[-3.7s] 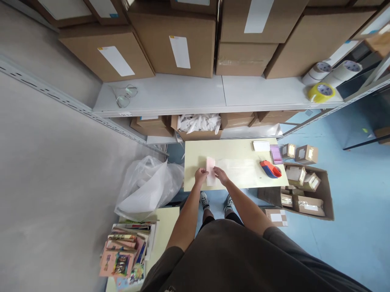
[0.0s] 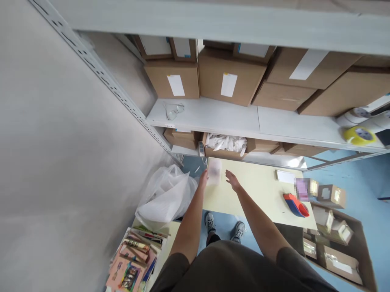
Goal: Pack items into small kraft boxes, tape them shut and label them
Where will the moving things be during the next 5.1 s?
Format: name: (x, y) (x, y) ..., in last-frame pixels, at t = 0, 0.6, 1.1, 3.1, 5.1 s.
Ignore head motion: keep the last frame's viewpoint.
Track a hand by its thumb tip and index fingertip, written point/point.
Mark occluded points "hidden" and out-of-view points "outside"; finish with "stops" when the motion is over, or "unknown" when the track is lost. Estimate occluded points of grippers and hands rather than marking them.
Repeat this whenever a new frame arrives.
small kraft box with white labels: hidden hidden outside outside (248, 189)
left hand: (208, 169)/(209, 168) (236, 184)/(232, 176) (203, 256)/(192, 241) unknown
right hand: (225, 171)/(224, 170) (263, 185)/(255, 177) (226, 225)/(215, 208) outside (250, 215)/(251, 198)

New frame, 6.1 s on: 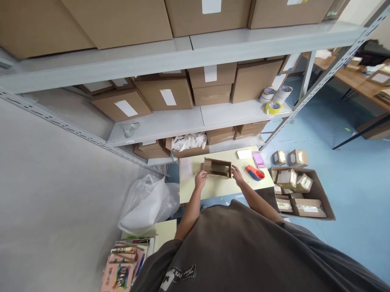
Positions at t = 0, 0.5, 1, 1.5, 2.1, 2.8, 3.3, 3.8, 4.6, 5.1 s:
small kraft box with white labels: (218, 169) (217, 171) (216, 171) (216, 171) (219, 168) (227, 166) (226, 168) stops
orange and blue tape dispenser: (255, 173) (255, 173) (255, 173) (255, 173) (256, 171) (251, 174) (235, 164) (230, 168) (232, 167) (239, 166)
left hand: (207, 175)/(207, 173) (209, 178)/(209, 177) (207, 173)/(203, 166) (208, 172)/(206, 167) (212, 177)/(208, 165) (219, 176)/(213, 166) (221, 176)/(215, 166) (218, 173)/(215, 166) (215, 165)/(217, 167) (205, 169)/(207, 170)

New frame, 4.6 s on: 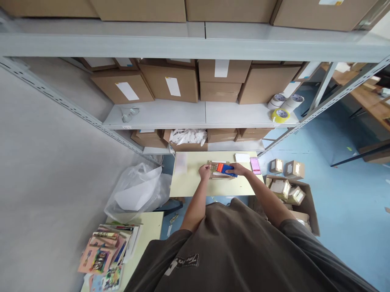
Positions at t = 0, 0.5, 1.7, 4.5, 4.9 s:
small kraft box with white labels: (219, 172) (219, 172) (224, 168) (217, 162) (219, 163)
orange and blue tape dispenser: (227, 170) (234, 170) (253, 168) (250, 181) (250, 181)
left hand: (210, 166)/(212, 168) (199, 167)/(201, 168) (213, 177)/(215, 160) (209, 173)/(204, 164) (215, 165)/(213, 161)
right hand: (225, 173)/(230, 171) (232, 173)/(238, 171) (248, 171)/(252, 170) (232, 176)/(232, 166) (228, 164)/(225, 157)

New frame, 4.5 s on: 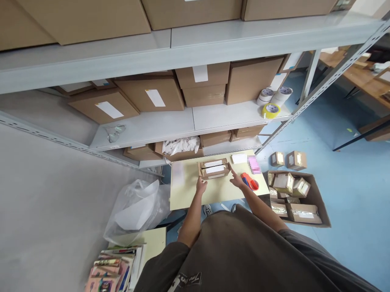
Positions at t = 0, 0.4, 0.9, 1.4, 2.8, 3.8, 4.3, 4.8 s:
small pink crayon pack: (178, 174) (178, 174) (178, 174) (178, 174) (178, 174) (172, 175) (174, 172) (216, 164)
translucent white foam wrap sheet: (178, 174) (178, 174) (178, 174) (178, 174) (178, 174) (172, 175) (174, 172) (216, 164)
left hand: (207, 181)/(201, 172) (212, 173)/(209, 168) (211, 180)/(208, 175) (210, 181)/(209, 179) (207, 179)/(205, 173) unknown
right hand: (231, 181)/(230, 170) (225, 170)/(221, 162) (227, 170)/(225, 171) (223, 169)/(220, 159) unknown

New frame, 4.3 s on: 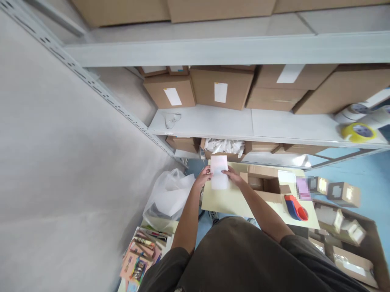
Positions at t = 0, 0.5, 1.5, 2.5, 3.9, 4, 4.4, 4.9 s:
small pink crayon pack: (219, 172) (271, 177) (270, 181) (270, 181) hidden hidden hidden hidden
translucent white foam wrap sheet: (219, 172) (271, 177) (270, 181) (270, 181) hidden hidden hidden hidden
orange and blue tape dispenser: (296, 208) (296, 208) (296, 208) (296, 208) (295, 204) (297, 201) (275, 185) (274, 188)
left hand: (214, 174)/(213, 168) (257, 179)/(253, 173) (255, 203)/(253, 184) (254, 175)/(248, 163) (250, 178)/(245, 177) (250, 178)/(245, 176) (253, 177)/(246, 175) (262, 178)/(259, 179)
right hand: (222, 172)/(221, 167) (277, 177)/(273, 171) (293, 192)/(296, 185) (275, 187)/(281, 180) (291, 207)/(290, 203) (293, 205)/(292, 201) (280, 190)/(279, 188) (276, 191)/(278, 191)

